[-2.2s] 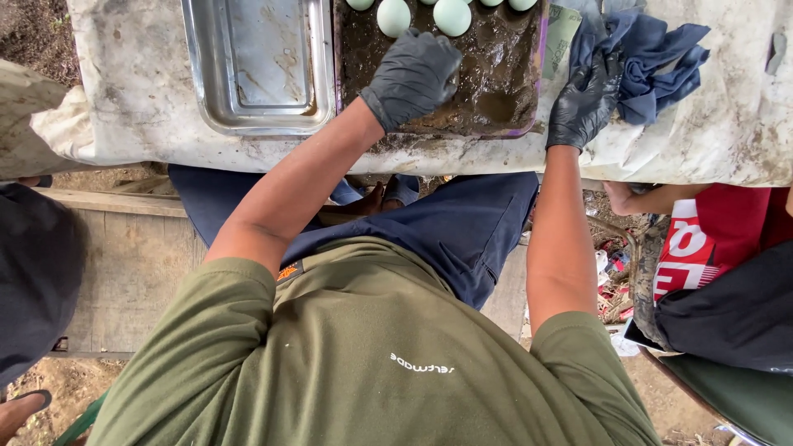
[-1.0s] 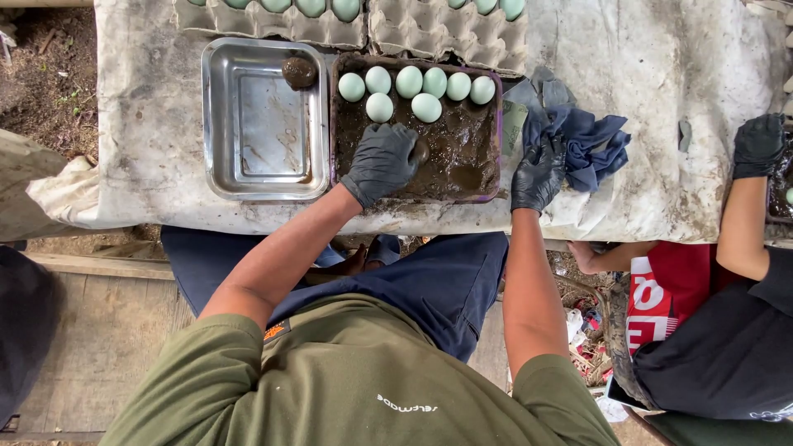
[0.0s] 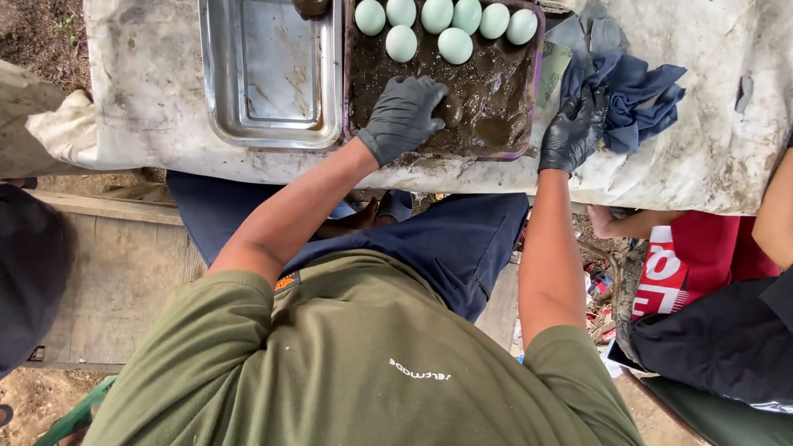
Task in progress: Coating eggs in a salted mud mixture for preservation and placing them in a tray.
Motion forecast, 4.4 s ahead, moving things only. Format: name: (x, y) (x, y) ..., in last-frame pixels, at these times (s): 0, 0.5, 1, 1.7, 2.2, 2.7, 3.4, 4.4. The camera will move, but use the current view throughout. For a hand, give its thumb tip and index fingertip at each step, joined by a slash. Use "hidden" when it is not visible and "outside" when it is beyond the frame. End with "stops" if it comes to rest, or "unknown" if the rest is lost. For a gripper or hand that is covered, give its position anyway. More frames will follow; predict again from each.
mud-coated egg: (449, 110) (452, 114) (448, 110) (411, 77) (303, 11) (312, 25) (315, 25) (313, 40)
left hand: (446, 120)/(442, 98) (443, 95)/(451, 97) (443, 123)/(450, 98) (417, 100)/(415, 57) (326, 20)/outside (330, 33)/(298, 9) (328, 41)/(306, 0) (409, 59)/(411, 34)
right hand: (573, 105)/(584, 95) (569, 105)/(577, 95) (567, 103)/(575, 94) (570, 95)/(580, 86) (575, 94)/(585, 85) (576, 94)/(584, 86) (593, 110)/(599, 90) (577, 100)/(589, 85)

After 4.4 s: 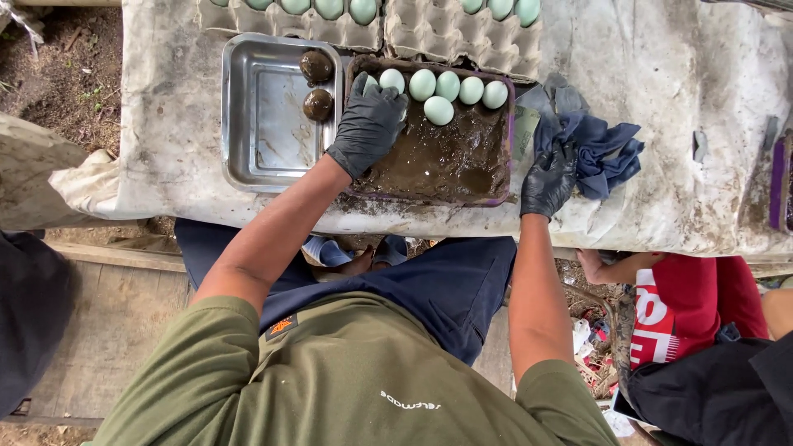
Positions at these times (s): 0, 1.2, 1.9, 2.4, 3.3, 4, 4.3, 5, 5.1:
duck egg: (399, 109) (427, 157) (437, 160) (424, 165) (429, 165) (438, 158) (440, 156) (444, 159) (444, 167)
left hand: (400, 120)/(401, 100) (425, 166)/(419, 152) (433, 175)/(436, 153) (423, 174)/(426, 152) (426, 173)/(424, 152) (431, 174)/(435, 153) (443, 171)/(435, 153) (443, 171)/(441, 154) (444, 178)/(443, 158)
right hand: (551, 153)/(561, 140) (544, 150)/(552, 140) (544, 152)/(552, 144) (542, 153)/(549, 144) (543, 158)/(550, 150) stops

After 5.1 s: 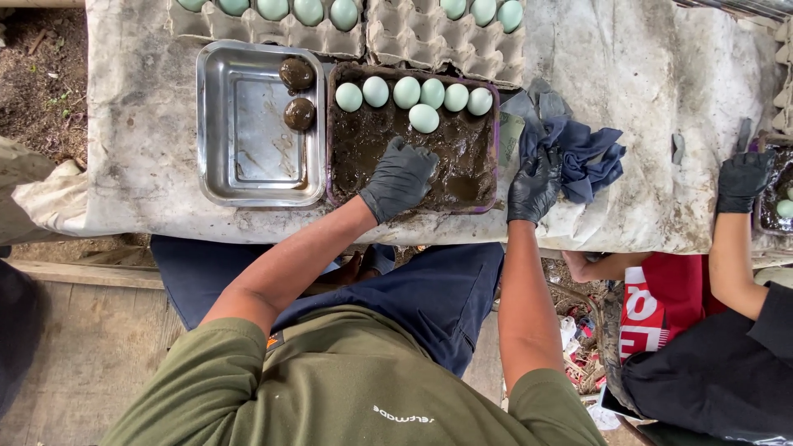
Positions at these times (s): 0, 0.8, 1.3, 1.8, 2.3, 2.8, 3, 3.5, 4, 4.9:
duck egg: (431, 168) (430, 160) (418, 161) (408, 158) (424, 157) (414, 158) (415, 161) (412, 149) (400, 148) (382, 157)
left hand: (431, 179)/(429, 159) (429, 171)/(435, 146) (422, 163)/(416, 154) (411, 159)/(411, 143) (410, 162)/(428, 148) (415, 171)/(420, 144) (415, 173)/(417, 147) (404, 136)/(401, 134) (388, 138)/(390, 143) (380, 164)/(375, 151)

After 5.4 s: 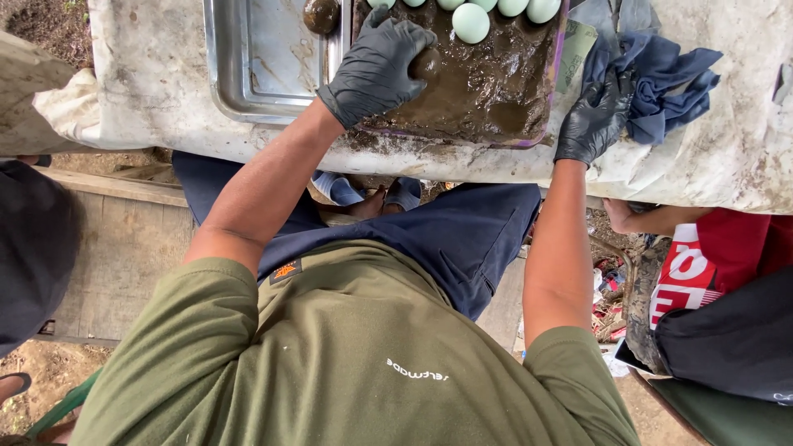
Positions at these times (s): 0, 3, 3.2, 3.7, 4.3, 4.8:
duck egg: (424, 63) hidden hidden hidden (320, 59) (320, 59)
duck egg: (379, 1) hidden hidden (412, 16) (430, 89) (421, 86)
right hand: (594, 98)/(604, 78) (600, 86)/(614, 77) (603, 91)/(617, 76) (607, 92)/(614, 78) (622, 89)/(633, 73) (621, 83)/(637, 67)

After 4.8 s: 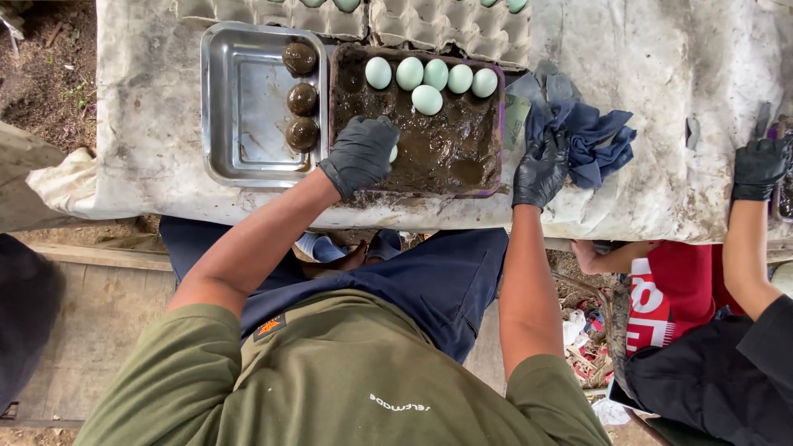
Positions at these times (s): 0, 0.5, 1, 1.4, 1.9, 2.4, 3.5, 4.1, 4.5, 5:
duck egg: (390, 152) (404, 154) (395, 156) (393, 151) (402, 156) (405, 145) (393, 157) (398, 150) (382, 159) (387, 157)
left hand: (388, 156)/(394, 131) (411, 165)/(410, 137) (397, 159)/(400, 151) (387, 157)/(387, 136) (405, 164)/(398, 148) (404, 158)/(411, 127) (398, 165)/(393, 155) (403, 165)/(396, 155) (384, 159)/(380, 163) (383, 150)/(380, 155)
right hand: (561, 143)/(571, 130) (555, 146)/(569, 133) (553, 146)/(569, 134) (550, 145)/(567, 132) (548, 147)/(565, 134) (541, 151)/(555, 136) (552, 154)/(554, 144) stops

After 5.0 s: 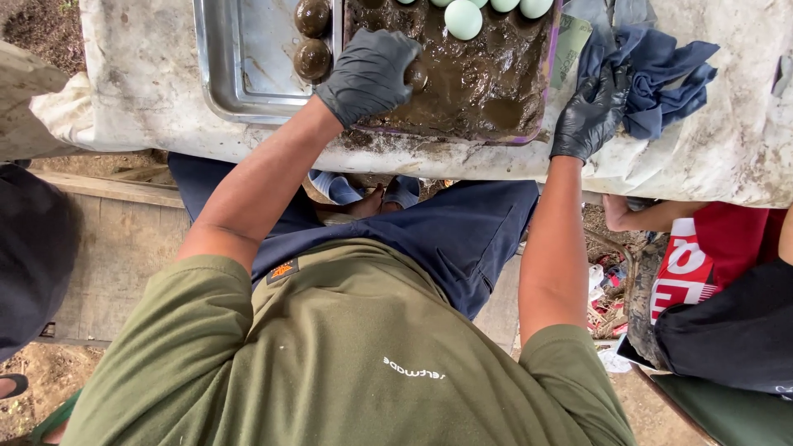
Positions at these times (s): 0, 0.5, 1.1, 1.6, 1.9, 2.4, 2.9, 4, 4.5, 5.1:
duck egg: (415, 77) (444, 79) (436, 82) (457, 80) (421, 90) (431, 84) (435, 62) (417, 62) (419, 80) (418, 87)
left hand: (410, 69)/(407, 75) (450, 73)/(440, 78) (444, 87)/(439, 81) (452, 90)/(453, 77) (422, 81)/(405, 89) (440, 87)/(432, 78) (449, 72)/(405, 72) (442, 49)/(433, 45) (421, 53)/(406, 37) (414, 93)/(400, 84)

